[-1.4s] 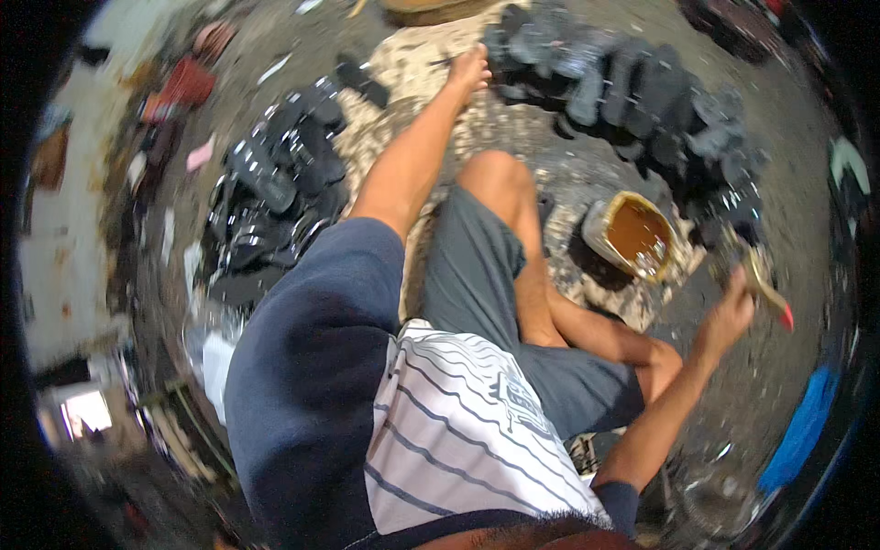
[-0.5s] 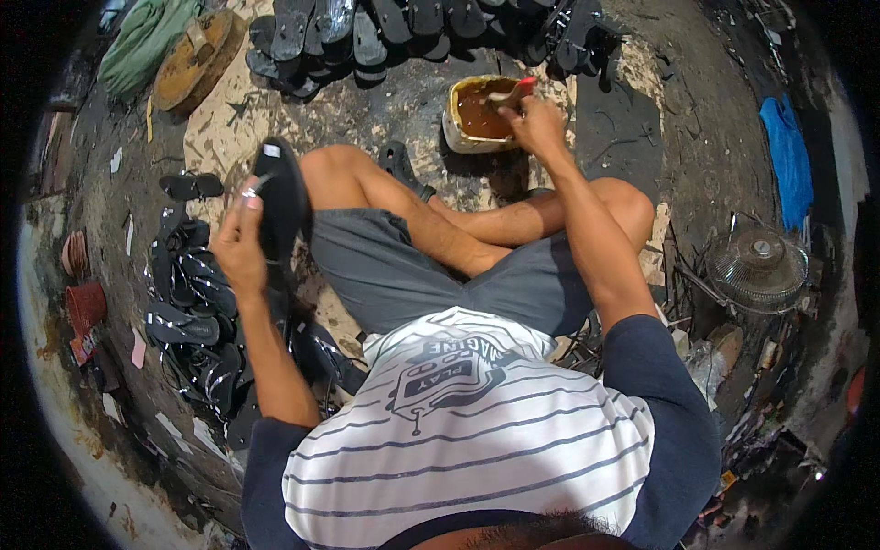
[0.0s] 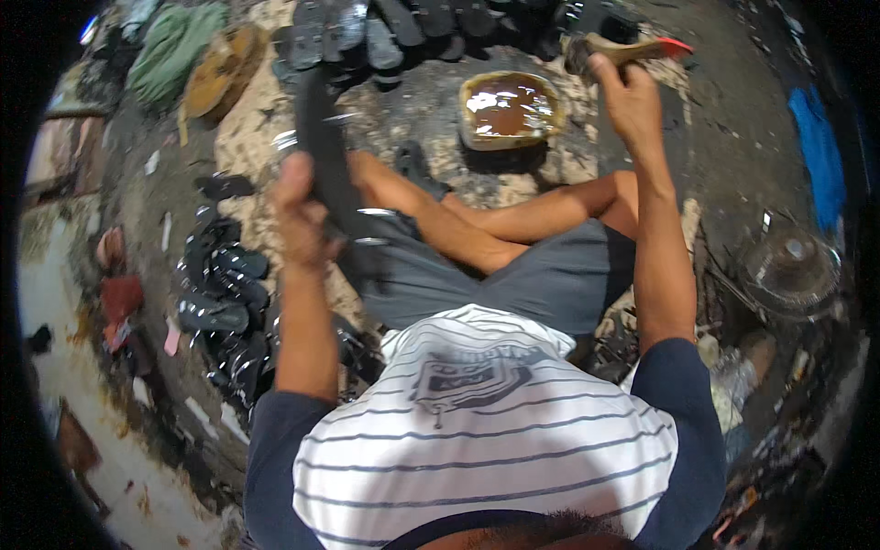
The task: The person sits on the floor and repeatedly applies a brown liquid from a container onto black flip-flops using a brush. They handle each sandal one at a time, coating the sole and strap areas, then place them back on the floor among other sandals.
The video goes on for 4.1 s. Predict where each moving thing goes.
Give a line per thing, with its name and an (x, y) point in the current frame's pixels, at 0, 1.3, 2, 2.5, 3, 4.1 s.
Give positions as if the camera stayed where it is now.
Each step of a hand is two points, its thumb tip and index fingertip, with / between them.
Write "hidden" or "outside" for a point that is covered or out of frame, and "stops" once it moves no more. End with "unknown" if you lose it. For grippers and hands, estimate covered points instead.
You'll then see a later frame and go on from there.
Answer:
wooden brush with red tip: (622, 52) (519, 67) (573, 41) (454, 48) (499, 122) (541, 68)
black flip-flop: (331, 172) (427, 206) (399, 94) (435, 107) (415, 78) hidden
left hand: (295, 166)/(323, 155) (348, 177)/(423, 154) (359, 90)/(401, 76) (375, 79)/(433, 56) (376, 65)/(413, 61) (220, 206)/(221, 200)
right hand: (587, 63)/(596, 66) (504, 89)/(508, 77) (545, 56)/(546, 56) (452, 86)/(450, 58) (476, 144)/(470, 131) (524, 80)/(538, 74)

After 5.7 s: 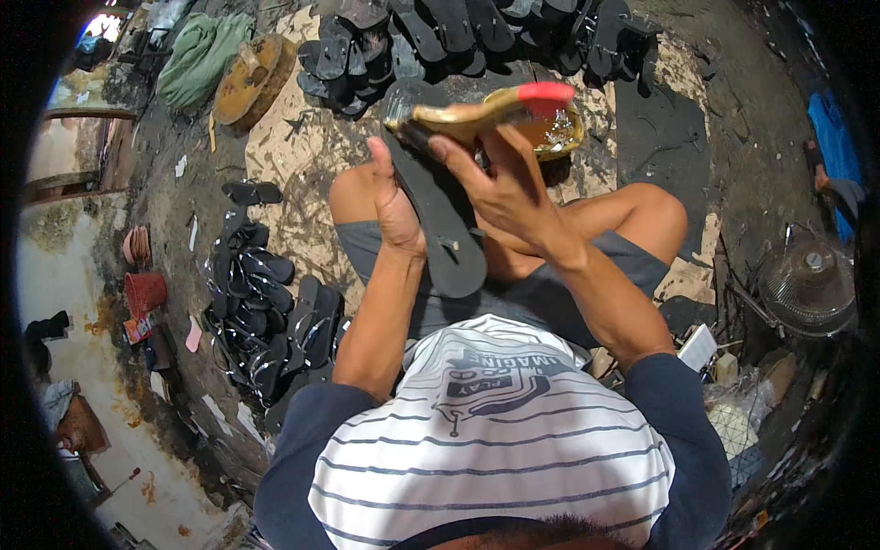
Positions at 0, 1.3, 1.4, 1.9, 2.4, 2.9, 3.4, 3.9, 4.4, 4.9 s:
wooden brush with red tip: (474, 117) (481, 153) (471, 66) (526, 134) (690, 73) (591, 55) (585, 69) (638, 49) (645, 63) (488, 59)
black flip-flop: (433, 192) (406, 86) (434, 114) (440, 95) hidden hidden hidden hidden hidden hidden
black flip-flop: hidden hidden hidden hidden hidden (311, 312) (330, 235) (367, 187) (331, 170) (439, 186)
left hand: (370, 145)/(437, 118) (364, 88)/(423, 65) (379, 96)/(435, 69) (407, 75)/(442, 71) (296, 133)/(308, 128) (306, 316)/(316, 328) (315, 223)/(302, 206) (318, 181)/(319, 143) (333, 157)/(335, 136) (363, 142)/(429, 110)
right hand: (451, 133)/(452, 111) (459, 159)/(459, 133) (455, 123)/(454, 91) (506, 155)/(506, 141) (665, 72)/(661, 73) (575, 69)/(576, 71) (566, 93)/(571, 84) (618, 52)/(614, 63) (622, 56)/(616, 58) (437, 106)/(439, 89)

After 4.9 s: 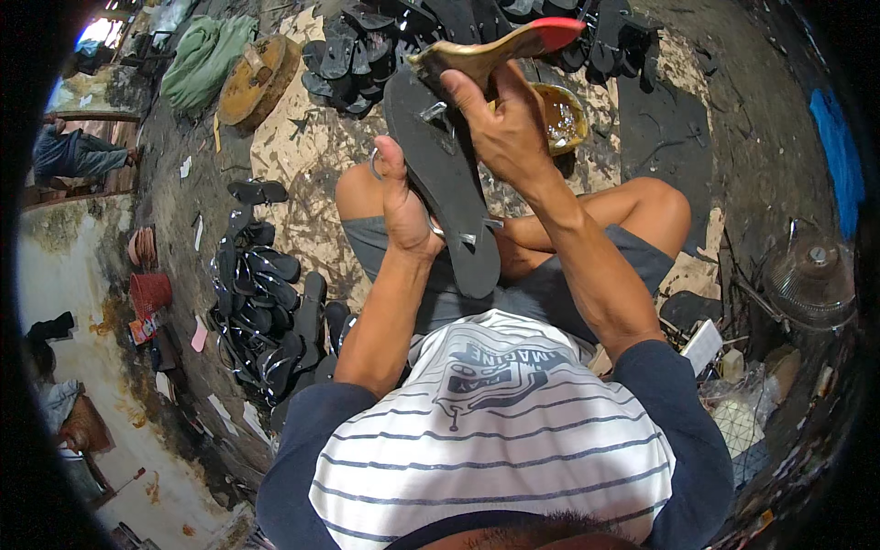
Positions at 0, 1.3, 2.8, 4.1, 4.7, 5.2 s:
wooden brush with red tip: (488, 55) (552, 71) (632, 49) (657, 50) (453, 83) (448, 104)
black flip-flop: (443, 179) (432, 98) hidden hidden hidden hidden
black flip-flop: hidden hidden (366, 357) (331, 215) (422, 180) (409, 171)
left hand: (368, 137)/(432, 106) (388, 86)/(437, 66) (278, 229)/(287, 227) (356, 196)/(329, 175) (344, 146)/(398, 107) (331, 140)/(398, 101)
right hand: (440, 101)/(441, 84) (522, 104)/(527, 96) (613, 55)/(619, 65) (634, 64)/(642, 62) (418, 119)/(421, 100) (423, 135)/(421, 103)

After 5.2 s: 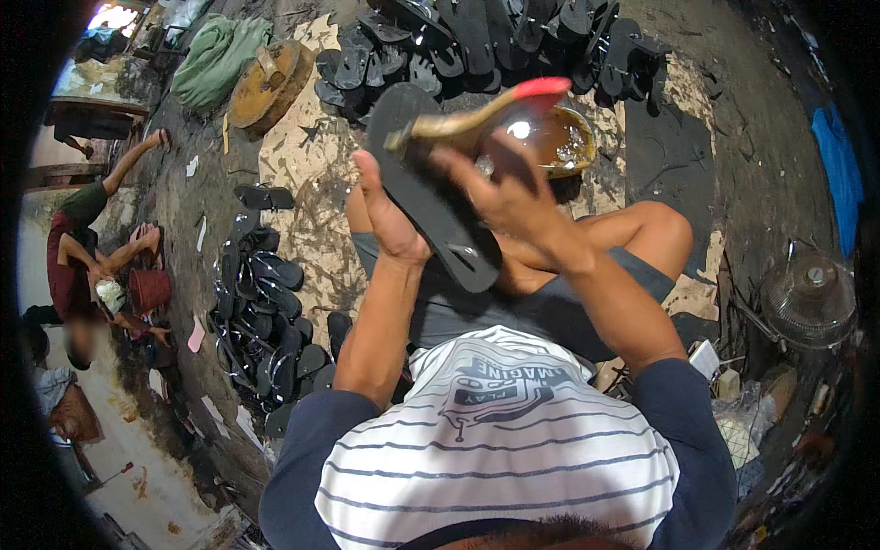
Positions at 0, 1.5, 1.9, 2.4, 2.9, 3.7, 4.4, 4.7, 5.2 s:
wooden brush with red tip: (467, 124) (480, 73) (482, 169) (667, 81) (627, 54) (560, 118) (657, 80) (598, 76) (458, 130)
black flip-flop: (430, 190) (480, 144) (436, 115) hidden hidden hidden hidden hidden hidden
black flip-flop: hidden hidden hidden hidden (383, 358) (347, 224) (380, 182) (385, 177) (427, 196)
left hand: (349, 152)/(416, 117) (421, 112)/(477, 101) (406, 99)/(447, 89) (312, 148)/(310, 145) (390, 367)/(353, 379) (351, 226)/(328, 202) (404, 185)/(363, 143) (353, 135)/(388, 124) (362, 150)/(421, 117)
right hand: (441, 154)/(441, 121) (478, 136)/(479, 107) (481, 185)/(479, 162) (639, 89)/(638, 86) (598, 63)/(612, 75) (555, 140)/(569, 128) (628, 86)/(634, 89) (562, 81)/(558, 86) (439, 135)/(439, 108)

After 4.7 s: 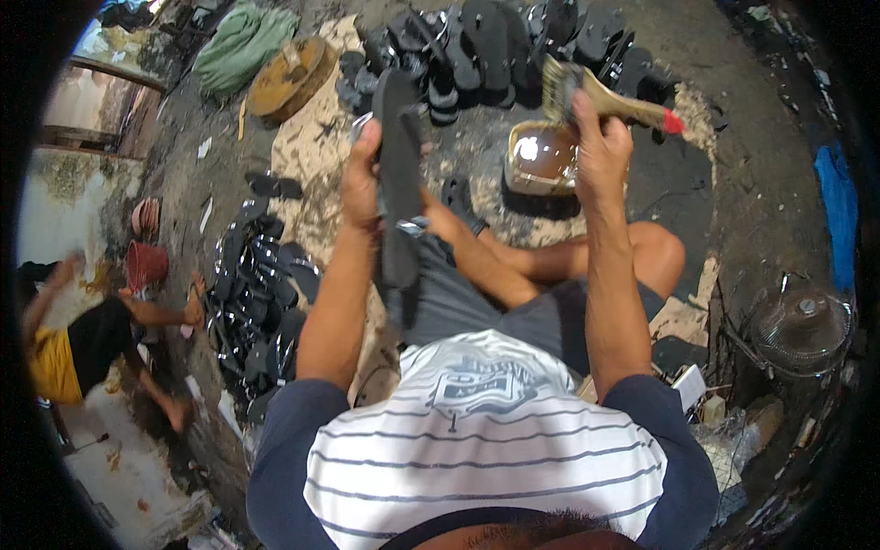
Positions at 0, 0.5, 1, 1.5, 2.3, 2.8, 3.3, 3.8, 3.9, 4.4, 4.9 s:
wooden brush with red tip: (605, 100) (472, 138) (568, 128) (615, 154) (462, 179) (576, 90) (624, 107) (601, 120) (604, 159) (668, 113) (483, 121)
black flip-flop: (399, 176) (437, 196) (451, 250) (433, 170) (445, 104) (364, 80) hidden hidden hidden hidden hidden
black flip-flop: hidden (320, 267) (320, 267) (320, 267) (320, 267) (317, 266) (315, 266) (301, 237) (266, 233) (358, 206) (445, 204)
left hand: (374, 133)/(407, 127) (382, 146)/(439, 122) (406, 212)/(470, 198) (402, 165)/(452, 156) (419, 113)/(476, 101) (330, 71)/(365, 75) (320, 260)/(287, 264) (280, 250)/(282, 246) (249, 223)/(242, 211) (388, 217)/(340, 171) (384, 174)/(444, 141)
right hand: (571, 102)/(568, 107) (454, 140)/(457, 116) (547, 148)/(559, 143) (606, 155)/(615, 149) (472, 176)/(477, 158) (551, 118)/(553, 107) (602, 117)/(603, 123) (578, 139)/(587, 135) (605, 172)/(611, 164) (644, 104)/(639, 102) (450, 145)/(459, 126)

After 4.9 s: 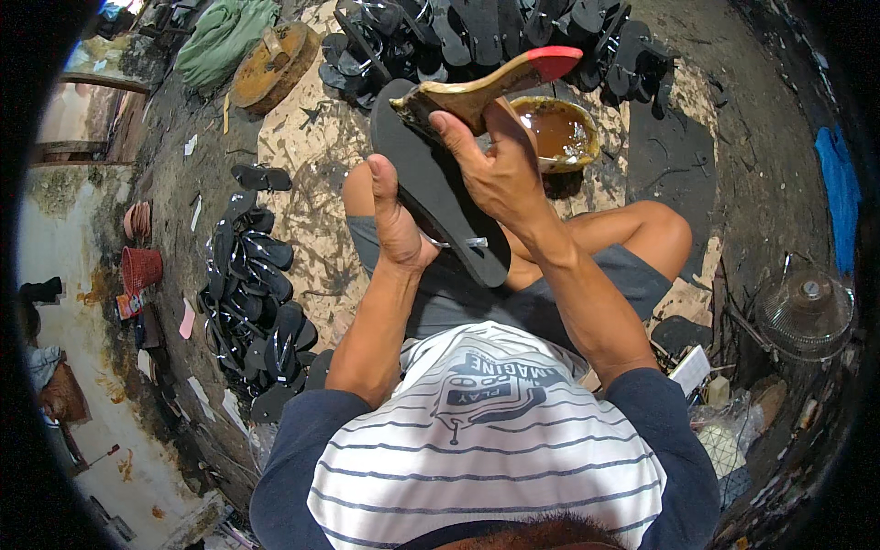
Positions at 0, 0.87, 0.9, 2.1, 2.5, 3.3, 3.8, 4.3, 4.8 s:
wooden brush with red tip: (474, 94) (560, 102) (562, 109) (509, 67) (492, 117) (663, 77) (671, 74) (650, 61) (621, 71)
black flip-flop: (437, 186) (450, 247) (449, 255) (466, 102) (462, 94) hidden hidden hidden hidden
bunch of black flip-flops: (247, 261) (247, 261) (247, 261) (247, 261) (247, 261) (247, 261) (250, 280) (275, 280) (335, 276)
left hand: (367, 158)/(432, 118) (390, 205)/(466, 196) (393, 210)/(464, 206) (412, 78)/(463, 64) (437, 76)/(494, 77) (253, 233)/(277, 241) (291, 288)/(247, 292) (294, 311)/(282, 289) (255, 202)/(247, 210)
right hand: (440, 121)/(449, 100) (536, 117)/(546, 119) (547, 122)/(558, 126) (485, 115)/(478, 86) (475, 160)/(478, 138) (642, 79)/(647, 86) (654, 81)/(665, 105) (626, 66)/(638, 88) (601, 78)/(605, 86)

